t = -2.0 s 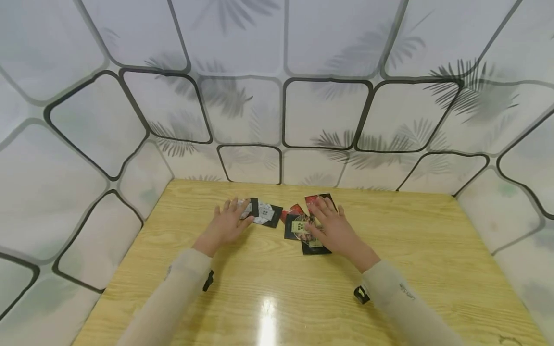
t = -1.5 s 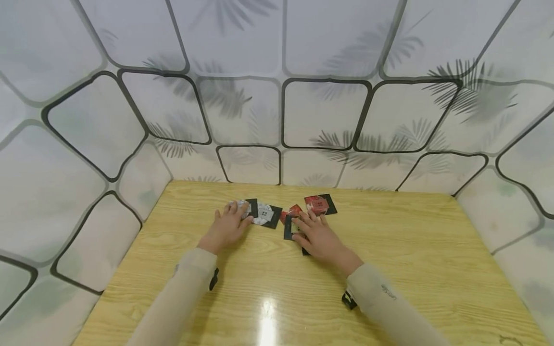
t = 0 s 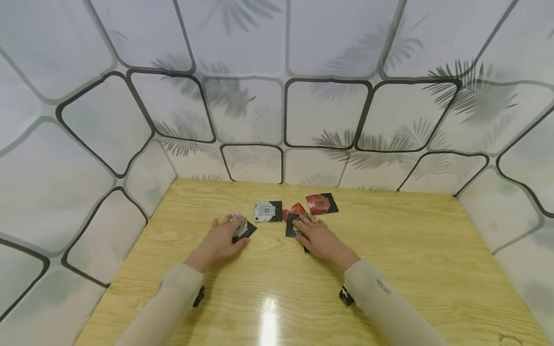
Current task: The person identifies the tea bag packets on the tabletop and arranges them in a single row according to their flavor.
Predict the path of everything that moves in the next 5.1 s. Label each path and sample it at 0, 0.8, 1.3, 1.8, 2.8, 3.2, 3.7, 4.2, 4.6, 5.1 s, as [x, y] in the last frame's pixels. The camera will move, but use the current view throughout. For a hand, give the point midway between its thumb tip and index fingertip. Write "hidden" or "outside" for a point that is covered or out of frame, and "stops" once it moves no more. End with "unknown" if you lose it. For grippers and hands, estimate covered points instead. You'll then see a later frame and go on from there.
white and black tea packet: [241, 227] [236, 235] [234, 246] [232, 251] [231, 260] stops
white and black tea packet: [268, 211] [268, 211] [268, 211] [268, 211] [268, 211] [268, 211] [267, 212] [264, 213] [265, 213] [268, 223]
left hand: [247, 227] [235, 232] [238, 240] [237, 247] [238, 255] unknown

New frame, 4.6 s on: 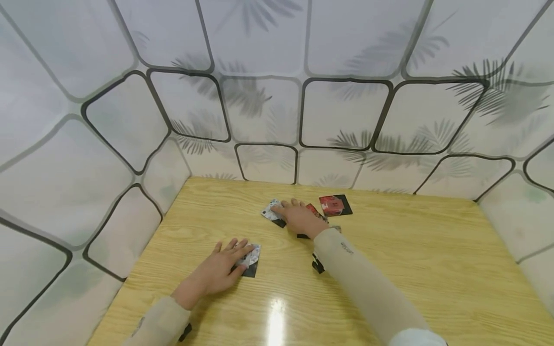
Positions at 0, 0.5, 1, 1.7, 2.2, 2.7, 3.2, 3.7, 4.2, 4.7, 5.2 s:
white and black tea packet: [278, 213] [282, 223] [283, 234] [283, 244] [284, 250] [283, 258] [281, 262] stops
right hand: [276, 212] [275, 220] [275, 231] [275, 243] [275, 249] [274, 256] [272, 261] [272, 261] [272, 261] [277, 254] [294, 239]

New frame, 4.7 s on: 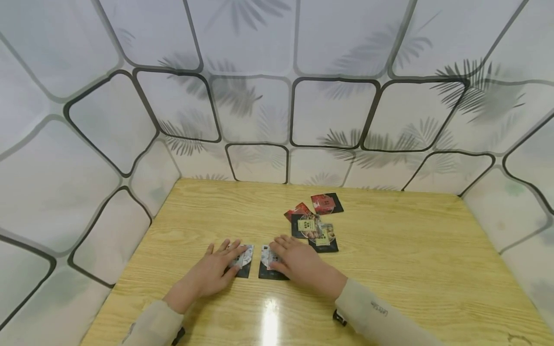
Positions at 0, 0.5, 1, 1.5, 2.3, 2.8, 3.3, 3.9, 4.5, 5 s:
yellow and black tea packet: [306, 226] [306, 226] [306, 226] [305, 226] [306, 227] [306, 231] [306, 233] [308, 236] [309, 240] [310, 244]
right hand: [270, 254] [287, 238] [300, 231] [306, 231] [301, 230] [305, 236] [303, 229] [304, 240] [305, 237] [305, 242]

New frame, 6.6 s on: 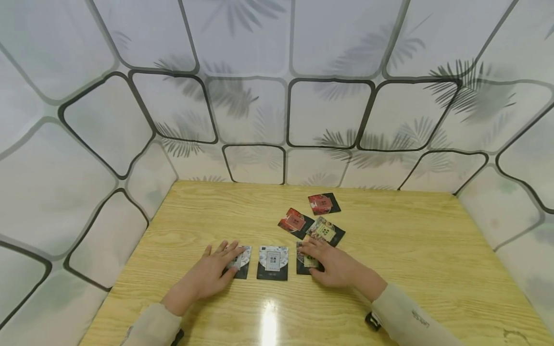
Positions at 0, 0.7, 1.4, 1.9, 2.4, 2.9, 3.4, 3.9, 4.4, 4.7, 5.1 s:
yellow and black tea packet: [325, 232] [325, 232] [326, 232] [326, 232] [327, 237] [328, 239] [334, 243] [339, 246] [340, 247] [342, 249] [343, 251]
right hand: [304, 258] [304, 256] [313, 227] [314, 231] [317, 233] [318, 235] [324, 239] [326, 245] [327, 243] [334, 244] [336, 245]

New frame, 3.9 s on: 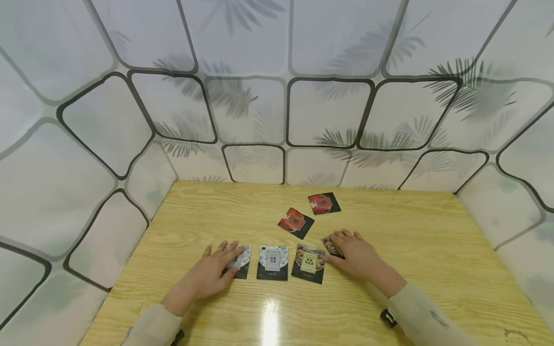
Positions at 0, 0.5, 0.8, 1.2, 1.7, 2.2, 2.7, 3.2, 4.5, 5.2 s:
yellow and black tea packet: [339, 246] [340, 247] [342, 249] [343, 251] [343, 254] [345, 259] [345, 262] stops
red and black tea packet: [296, 223] [296, 223] [296, 223] [296, 223] [296, 223] [296, 223] [296, 223] [296, 223] [296, 223] [308, 224]
right hand: [326, 245] [327, 243] [334, 243] [336, 245] [335, 249] [337, 255] [337, 258] [337, 258] [292, 224] [306, 226]

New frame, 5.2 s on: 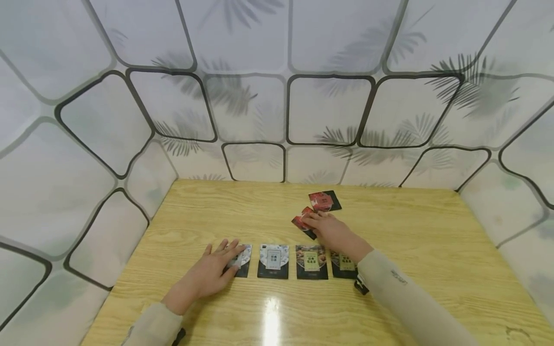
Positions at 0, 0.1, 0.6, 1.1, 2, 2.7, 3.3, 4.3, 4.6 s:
red and black tea packet: [309, 223] [311, 223] [314, 223] [316, 224] [343, 225] [365, 231] [375, 242] [381, 261] [381, 262]
right hand: [307, 225] [308, 225] [312, 221] [314, 220] [337, 223] [358, 229] [369, 240] [372, 259] [373, 260]

